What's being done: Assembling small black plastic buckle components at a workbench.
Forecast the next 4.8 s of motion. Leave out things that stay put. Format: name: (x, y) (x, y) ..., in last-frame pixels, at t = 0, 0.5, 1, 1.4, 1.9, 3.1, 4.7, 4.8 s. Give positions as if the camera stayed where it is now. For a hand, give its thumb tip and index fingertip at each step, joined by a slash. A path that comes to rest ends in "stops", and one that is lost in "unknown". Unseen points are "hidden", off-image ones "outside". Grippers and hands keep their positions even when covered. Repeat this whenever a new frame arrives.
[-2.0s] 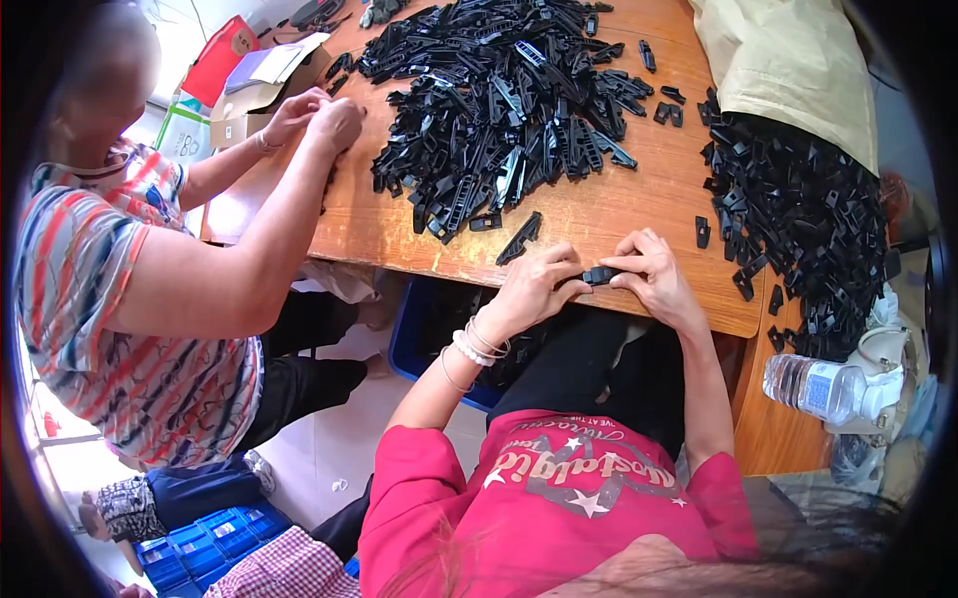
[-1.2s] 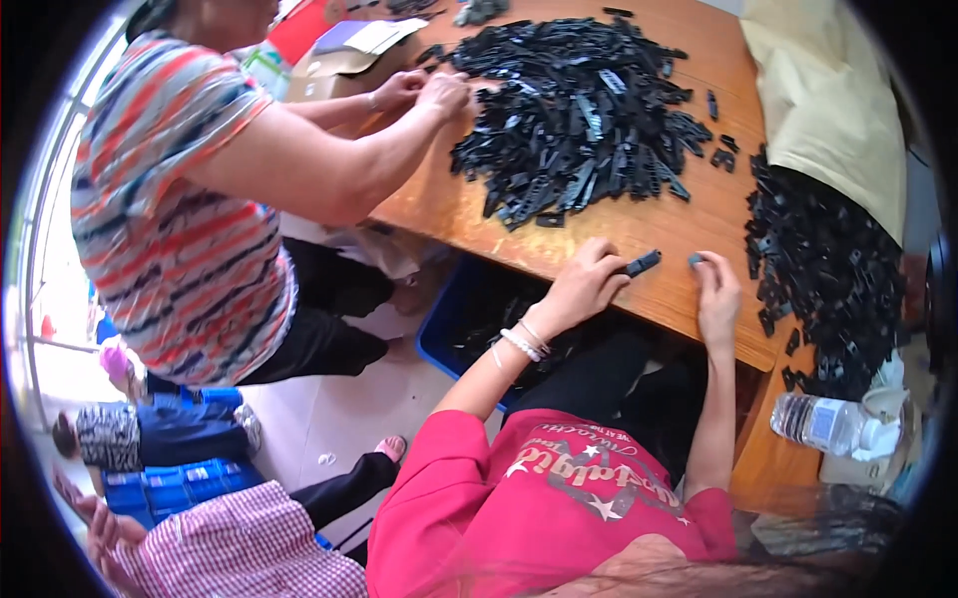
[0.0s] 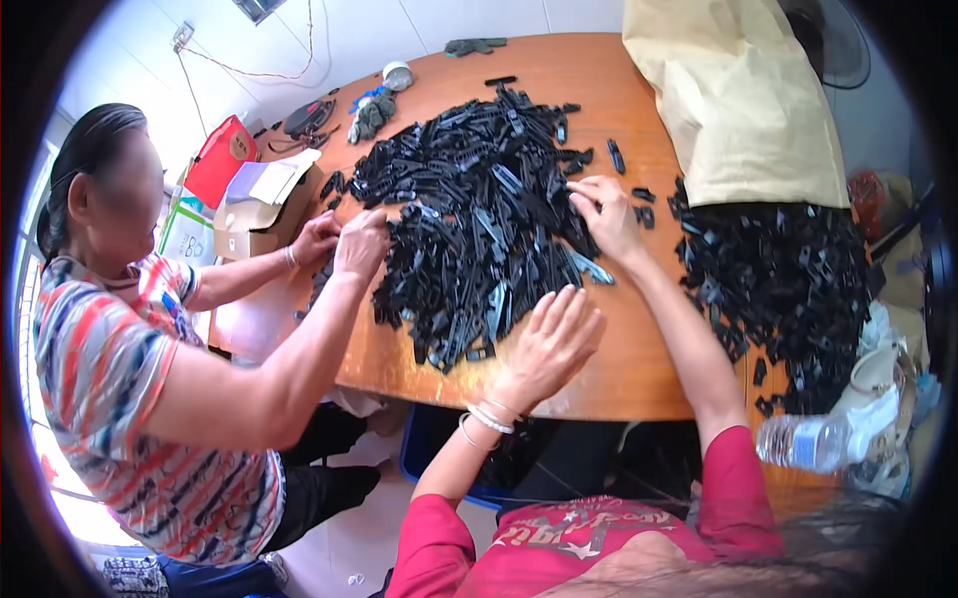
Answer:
pile of long black buckle pieces: (472, 217) (475, 226) (474, 237) (485, 242) (487, 248) (498, 253) stops
small black clip: hidden hidden hidden hidden hidden (667, 343) (658, 363) (659, 363)
left hand: (588, 350)/(597, 311) (581, 347)/(597, 311) (589, 344)/(589, 298) (591, 378)/(592, 328) (621, 387)/(628, 341) (573, 379)/(579, 356) (564, 349)/(551, 343) (573, 348)/(561, 342)
right hand: (574, 198)/(570, 185) (509, 125)/(510, 114) (526, 190)/(517, 186) (590, 178)/(592, 167) (611, 244)/(606, 222) (659, 349)/(668, 329) (658, 374)/(666, 359) (659, 374)/(667, 360)

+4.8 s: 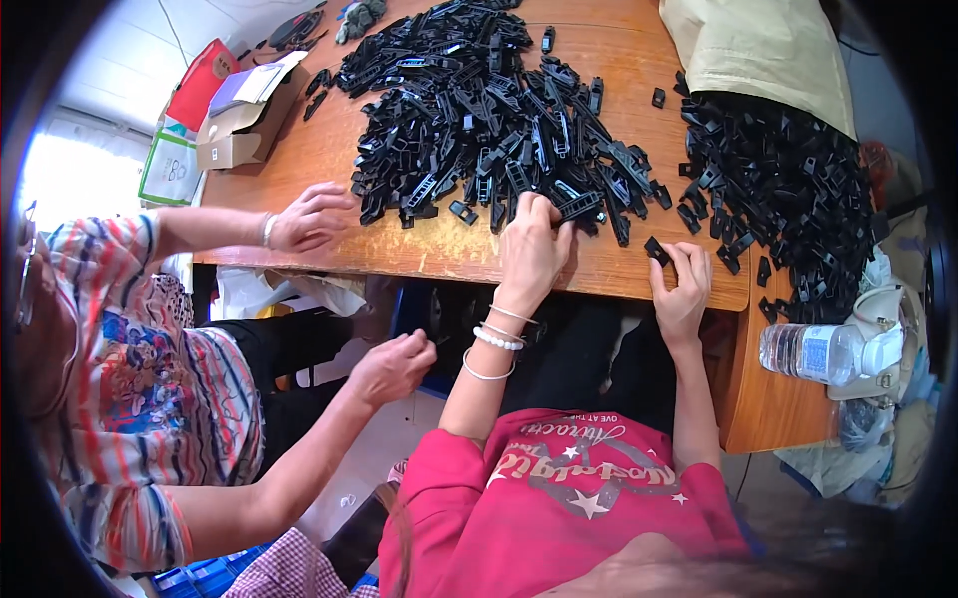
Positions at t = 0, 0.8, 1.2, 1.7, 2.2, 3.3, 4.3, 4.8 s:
small black clip: (656, 250) (626, 280) hidden hidden hidden hidden hidden hidden
long black buckle piece: (551, 218) (603, 278) hidden hidden hidden hidden hidden hidden
long black buckle piece: hidden (562, 208) (562, 208) (559, 215) (590, 252) hidden hidden hidden
small black clip: hidden (661, 196) (661, 196) (664, 195) (656, 240) hidden hidden hidden
long black buckle piece: hidden hidden hidden hidden hidden (545, 247) (604, 256) (580, 306)
small black clip: hidden hidden hidden hidden (686, 218) (683, 219) (638, 254) hidden
left hand: (564, 224)/(551, 216) (593, 289)/(596, 267) (551, 329)/(543, 305) (566, 260)/(582, 235) (599, 287)/(601, 268) (537, 199)/(543, 226) (585, 264)/(581, 252) (561, 317)/(556, 301)
right hand: (656, 262)/(665, 247) (634, 294)/(635, 272) (652, 239)/(654, 229) (658, 201)/(667, 185) (657, 254)/(657, 230) (677, 227)/(685, 219) (635, 265)/(637, 245) (625, 290)/(625, 276)

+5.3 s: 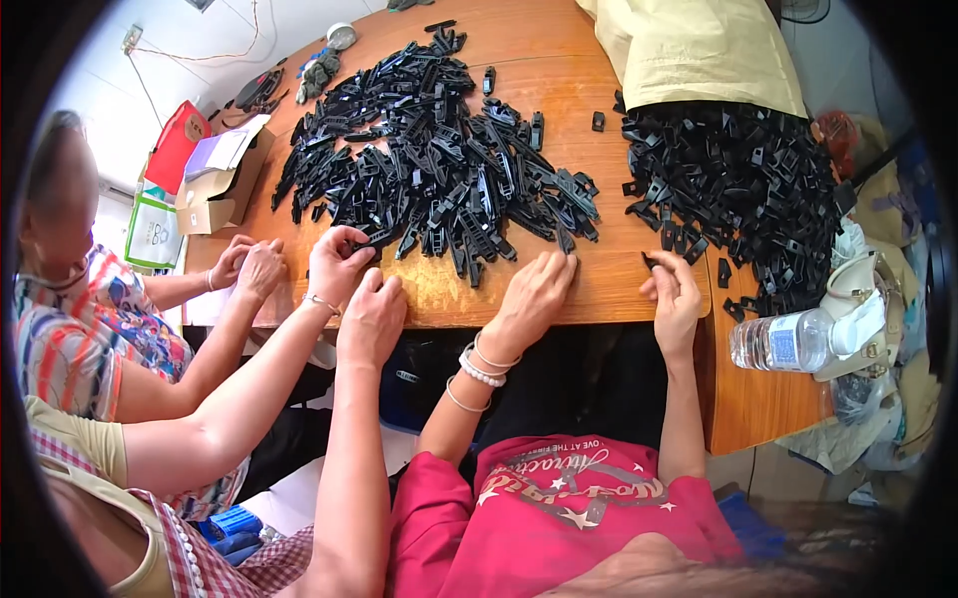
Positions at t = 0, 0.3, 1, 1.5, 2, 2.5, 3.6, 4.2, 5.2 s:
long black buckle piece: (566, 241) (586, 281) (574, 283) hidden hidden hidden hidden hidden hidden
small black clip: (650, 262) (619, 270) (593, 295) hidden hidden hidden hidden hidden hidden
long black buckle piece: hidden hidden hidden hidden (591, 266) (580, 284) hidden hidden hidden
small black clip: hidden hidden hidden (640, 234) (646, 264) (653, 272) hidden hidden hidden
long black buckle piece: hidden hidden hidden hidden hidden hidden (551, 250) (568, 261) (571, 309)
small black clip: hidden hidden hidden hidden hidden hidden (619, 247) (617, 261) (597, 307)
left hand: (560, 287)/(572, 256) (591, 317)/(591, 297) (571, 304)/(578, 286) (563, 272)/(555, 248) (580, 276)/(587, 250) (573, 295)/(567, 278) (569, 201)/(564, 193) (543, 287)/(549, 256) (558, 318)/(556, 301)
right hand: (659, 264)/(652, 256) (624, 280)/(621, 259) (598, 308)/(596, 289) (654, 248)/(660, 225) (628, 267)/(641, 262) (660, 276)/(662, 255) (611, 254)/(620, 227) (632, 268)/(624, 244) (605, 321)/(602, 300)

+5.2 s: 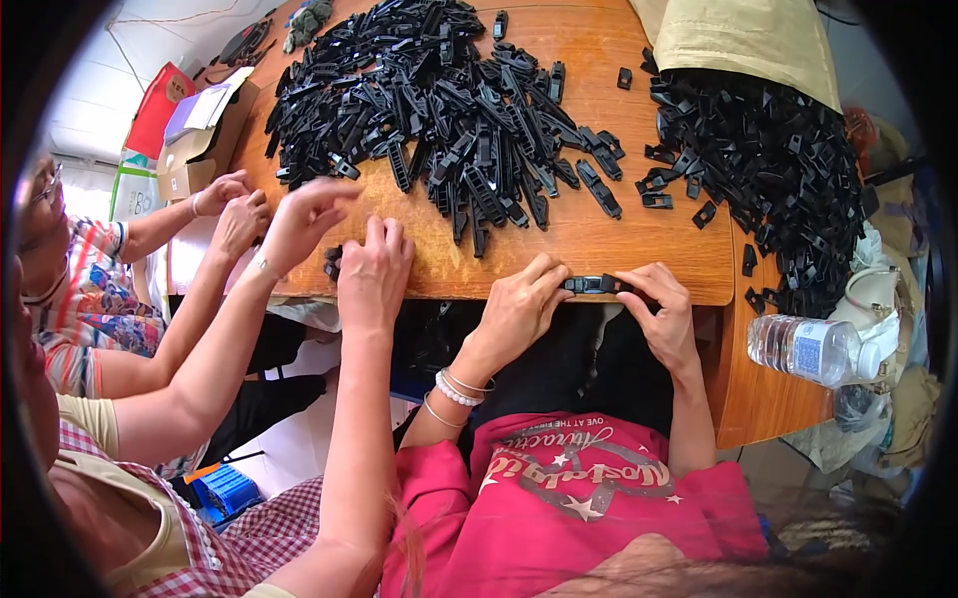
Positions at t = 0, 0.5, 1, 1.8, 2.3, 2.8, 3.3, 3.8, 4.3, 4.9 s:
long black buckle piece: (582, 284) (517, 337) hidden hidden hidden hidden hidden hidden hidden hidden
long black buckle piece: (599, 188) (599, 188) (607, 204) (591, 254) hidden hidden hidden hidden hidden hidden
small black clip: (656, 200) (656, 200) (646, 221) (612, 255) hidden hidden hidden hidden hidden hidden
long black buckle piece: hidden hidden hidden hidden (565, 114) (625, 235) (623, 245) hidden hidden hidden
small black clip: hidden hidden hidden hidden (640, 207) (660, 236) (649, 254) hidden hidden hidden
long black buckle piece: hidden hidden hidden hidden hidden hidden hidden hidden (504, 163) (584, 246)
small black clip: hidden hidden hidden hidden hidden hidden hidden hidden (617, 163) (646, 242)
left hand: (567, 293)/(567, 274) (502, 344)/(495, 330) (605, 235)/(608, 213) (574, 257)/(574, 251) (588, 122)/(590, 117) (615, 224)/(599, 215) (603, 244)/(606, 229) (477, 343)/(465, 328) (514, 174)/(499, 165) (594, 286)/(591, 270)
right hand: (618, 299)/(617, 277) (622, 265)/(621, 251) (641, 232)/(652, 211) (631, 243)/(629, 217) (635, 219)/(647, 207) (664, 237)/(671, 222) (644, 267)/(650, 245) (527, 320)/(526, 308) (610, 171)/(618, 155) (649, 251)/(653, 233)

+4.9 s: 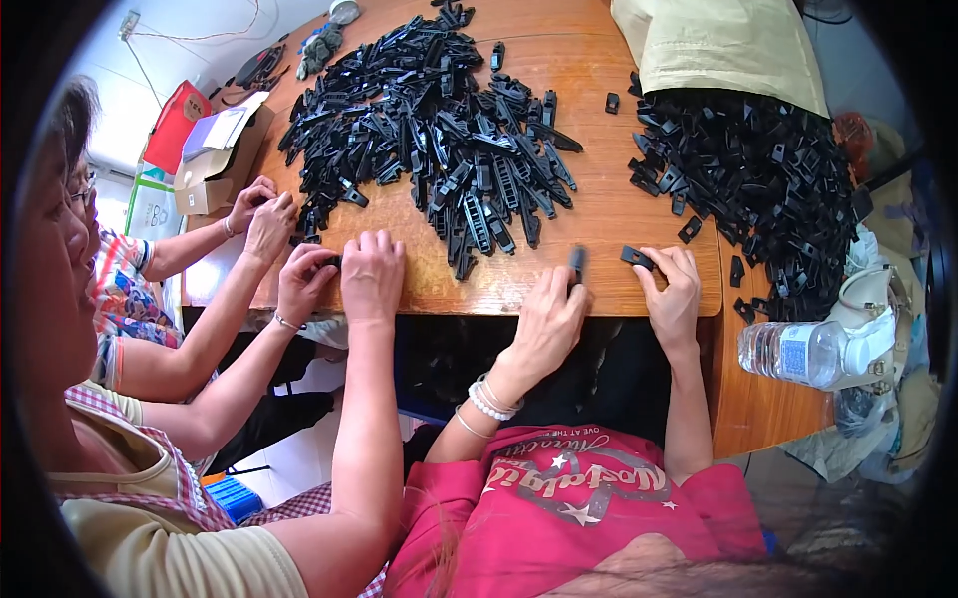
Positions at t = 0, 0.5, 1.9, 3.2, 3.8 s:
long black buckle piece: (576, 265) (602, 301) hidden hidden hidden
small black clip: (636, 259) (636, 292) hidden hidden hidden
long black buckle piece: hidden hidden hidden (497, 231) (566, 266)
small black clip: hidden hidden hidden (631, 239) (604, 260)
left hand: (586, 302)/(583, 287) (584, 306)/(590, 285) (556, 291)/(547, 271) (488, 246)/(495, 221) (567, 283)/(554, 262)
right hand: (639, 267)/(643, 250) (639, 306)/(639, 284) (621, 255)/(619, 230) (632, 246)/(632, 220) (615, 271)/(614, 252)

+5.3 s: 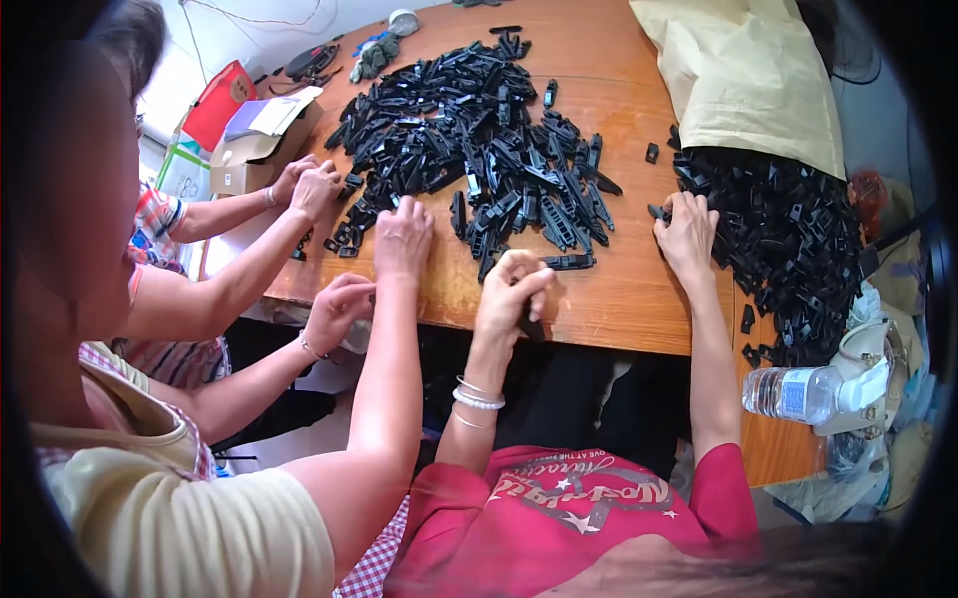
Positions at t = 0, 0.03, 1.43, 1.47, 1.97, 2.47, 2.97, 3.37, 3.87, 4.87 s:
long black buckle piece: (530, 317) (528, 301) (600, 305) (597, 306) (602, 307) (531, 361) hidden hidden hidden hidden
small black clip: (659, 214) (656, 216) (627, 297) (620, 302) (628, 304) hidden hidden hidden hidden hidden
long black buckle piece: hidden hidden hidden hidden hidden hidden (544, 286) (563, 300) (555, 302) hidden
small black clip: hidden hidden (657, 259) (657, 259) (657, 259) (657, 259) (651, 269) (586, 292) (572, 300) hidden
left hand: (548, 274)/(541, 266) (550, 270)/(540, 258) (586, 314)/(582, 300) (586, 313)/(582, 301) (588, 312)/(583, 304) (526, 368)/(516, 354) (562, 311)/(563, 299) (556, 312)/(547, 297) (539, 298)/(543, 300) (563, 314)/(559, 304)
right hand: (660, 221)/(668, 209) (658, 219)/(665, 207) (626, 310)/(628, 292) (625, 314)/(625, 295) (628, 316)/(628, 298) (658, 286)/(658, 272) (655, 270)/(648, 258) (596, 302)/(588, 280) (619, 270)/(622, 257) (636, 297)/(640, 282)

